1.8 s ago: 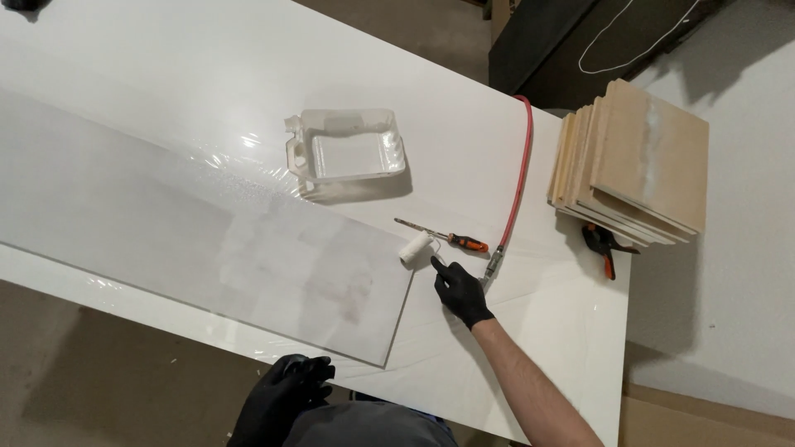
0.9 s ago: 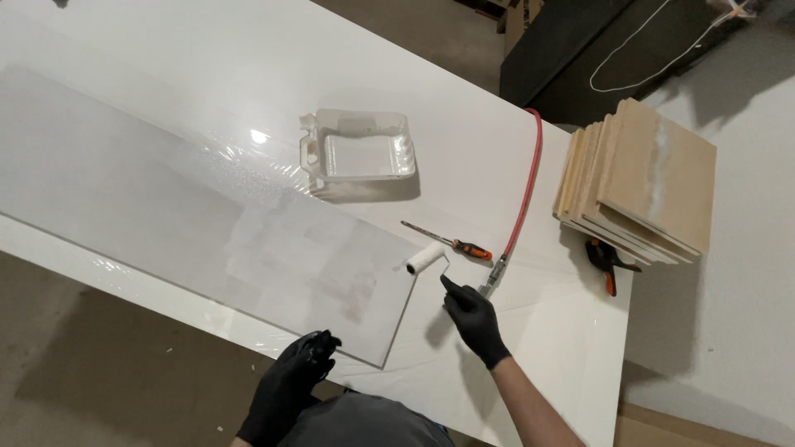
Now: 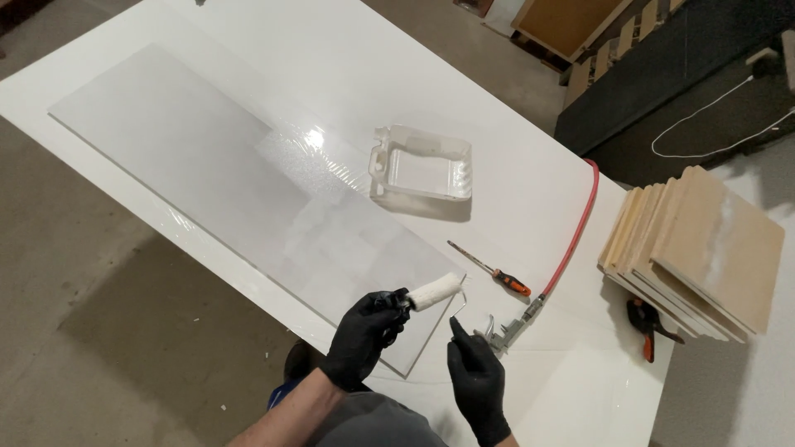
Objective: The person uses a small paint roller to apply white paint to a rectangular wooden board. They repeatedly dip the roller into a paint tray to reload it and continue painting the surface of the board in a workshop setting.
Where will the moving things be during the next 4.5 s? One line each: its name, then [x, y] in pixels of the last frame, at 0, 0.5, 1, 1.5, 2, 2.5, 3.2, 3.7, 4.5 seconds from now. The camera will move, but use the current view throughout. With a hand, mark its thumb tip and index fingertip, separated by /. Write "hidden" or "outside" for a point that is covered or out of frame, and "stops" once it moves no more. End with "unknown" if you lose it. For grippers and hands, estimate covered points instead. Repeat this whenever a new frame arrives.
small white paint roller: [439, 296] [452, 302] [436, 323] [391, 304] [389, 306] [392, 311] [428, 317] [421, 333] [421, 327]
left hand: [400, 311]/[396, 305] [377, 313]/[394, 299] [332, 338]/[344, 316] [341, 311]/[345, 298] [359, 306]/[357, 297] [358, 310]/[353, 301] [358, 311]/[373, 304] [278, 320]/[288, 323] [258, 330]/[270, 321]
right hand: [452, 345]/[455, 320] [465, 372]/[456, 346] [433, 360]/[439, 336] [387, 357]/[396, 326] [379, 362]/[392, 331] [388, 369]/[399, 337] [417, 371]/[428, 342] [407, 371]/[420, 348] [399, 353]/[418, 333]

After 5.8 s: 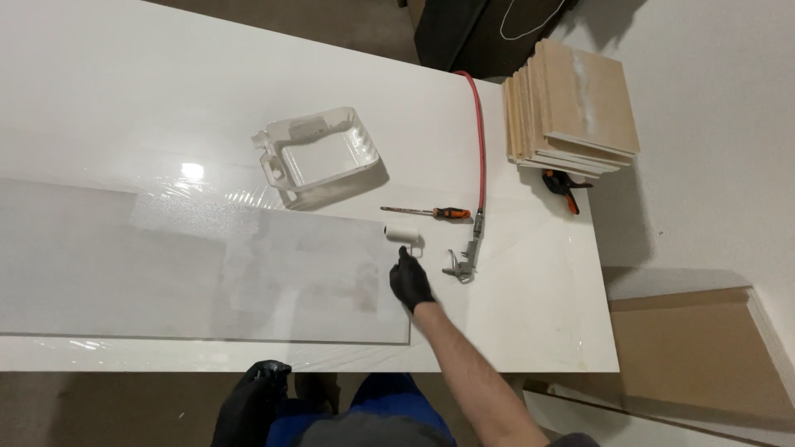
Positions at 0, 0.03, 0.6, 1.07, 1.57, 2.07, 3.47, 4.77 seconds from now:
small white paint roller: [404, 237] [405, 234] [420, 241] [383, 242] [378, 252] [392, 264] [406, 253] [363, 142]
left hand: [280, 382]/[288, 375] [285, 381]/[290, 375] [267, 400]/[268, 388] [328, 432]/[306, 424] unknown
right hand: [397, 271]/[401, 252] [399, 267]/[402, 248] [440, 257]/[439, 253] [410, 249]/[395, 240] [409, 263]/[394, 254] [420, 273]/[422, 267] [446, 258]/[421, 251] [384, 158]/[376, 153]

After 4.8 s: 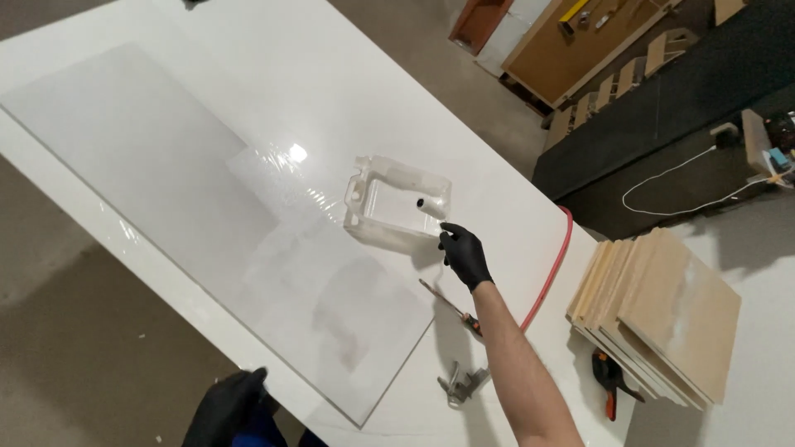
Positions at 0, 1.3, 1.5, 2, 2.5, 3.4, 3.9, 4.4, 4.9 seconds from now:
small white paint roller: [434, 211] [401, 228] [396, 208] [381, 191] [425, 207] [409, 205] [371, 350] [345, 326] [339, 314]
left hand: [265, 404]/[263, 371] [347, 200]/[347, 209] [351, 202]/[351, 209] [350, 201]/[349, 208] [348, 199]/[346, 205] [341, 191]/[335, 198] [235, 323]/[241, 325] outside outside
right hand: [443, 235]/[438, 227] [422, 230]/[416, 238] [411, 214]/[405, 223] [384, 207]/[383, 205] [437, 217]/[435, 216] [425, 226]/[421, 224] [402, 382]/[392, 365] [368, 351]/[358, 335] [361, 337]/[352, 323]

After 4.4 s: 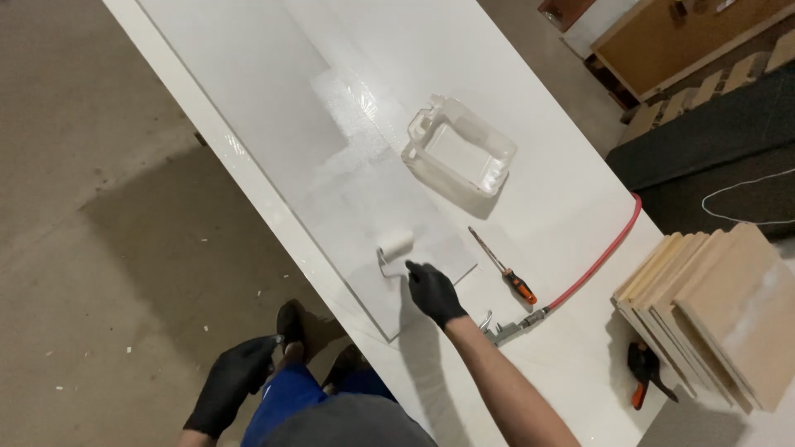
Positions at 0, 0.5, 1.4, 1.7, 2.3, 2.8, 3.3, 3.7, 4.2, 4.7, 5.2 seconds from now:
small white paint roller: [396, 251] [391, 239] [394, 268] [417, 302] [385, 261] [377, 222] [403, 257] [380, 234] [358, 212] [347, 217] [364, 264]
left hand: [276, 340]/[274, 362] [270, 346]/[280, 342] [279, 338]/[288, 347] [278, 335]/[286, 355] [282, 336]/[291, 349] [255, 336]/[265, 335] [231, 338]/[246, 333] [236, 319]/[249, 328] [243, 320]/[254, 340] [257, 325]/[267, 346] [264, 334]/[271, 357]
right hand: [413, 277]/[406, 262] [408, 264]/[402, 250] [415, 292]/[405, 279] [439, 331]/[428, 320] [402, 289]/[395, 274] [386, 246]/[381, 234] [427, 282]/[417, 269] [400, 260]/[392, 247] [372, 235]/[366, 222] [362, 241]/[355, 228] [381, 293]/[374, 278]

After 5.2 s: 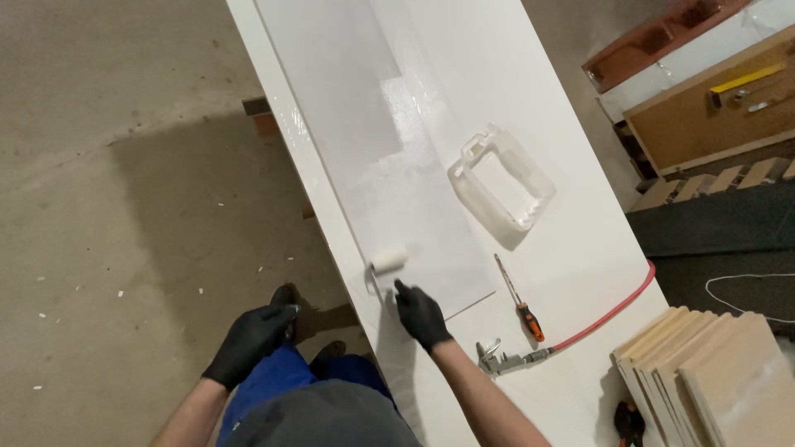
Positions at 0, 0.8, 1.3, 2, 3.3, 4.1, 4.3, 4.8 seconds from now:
small white paint roller: [389, 266] [399, 308] [350, 191] [342, 154] [402, 308] [413, 353] [412, 339] [395, 346]
left hand: [295, 307]/[296, 331] [296, 310]/[304, 321] [284, 314]/[286, 340] [259, 288]/[269, 306] [302, 321]/[297, 326] [335, 300]/[339, 301] [332, 281]/[329, 288] [325, 258]/[324, 260]
right hand: [399, 297]/[394, 281] [414, 346]/[408, 326] [361, 216]/[356, 205] [355, 178]/[349, 169] [412, 345]/[412, 328] [395, 389]/[406, 369] [384, 366]/[400, 351] [358, 367]/[382, 355]

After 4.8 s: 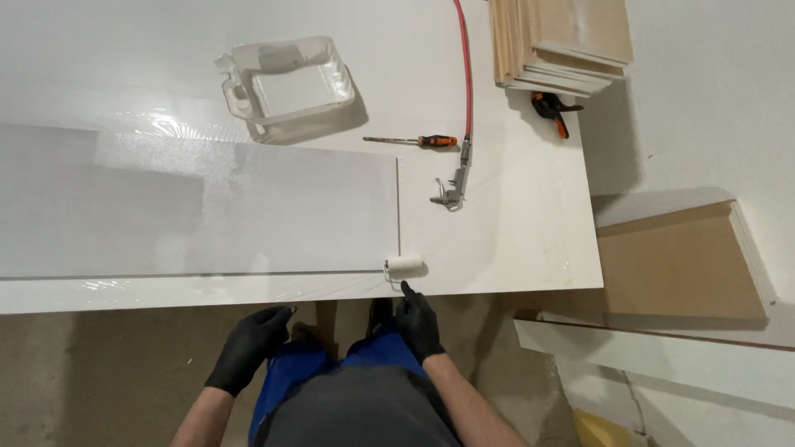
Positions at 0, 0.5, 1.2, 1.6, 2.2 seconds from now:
small white paint roller: [402, 268] [403, 270] [408, 270] [401, 263] [399, 188]
left hand: [292, 313]/[295, 310] [288, 318]/[292, 318] [285, 317]/[287, 328] [282, 312]/[282, 329] [276, 310]/[281, 310]
right hand: [403, 307]/[404, 282] [400, 306]/[402, 284] [406, 305]/[409, 286] [400, 294]/[400, 276] [398, 216]/[397, 200]

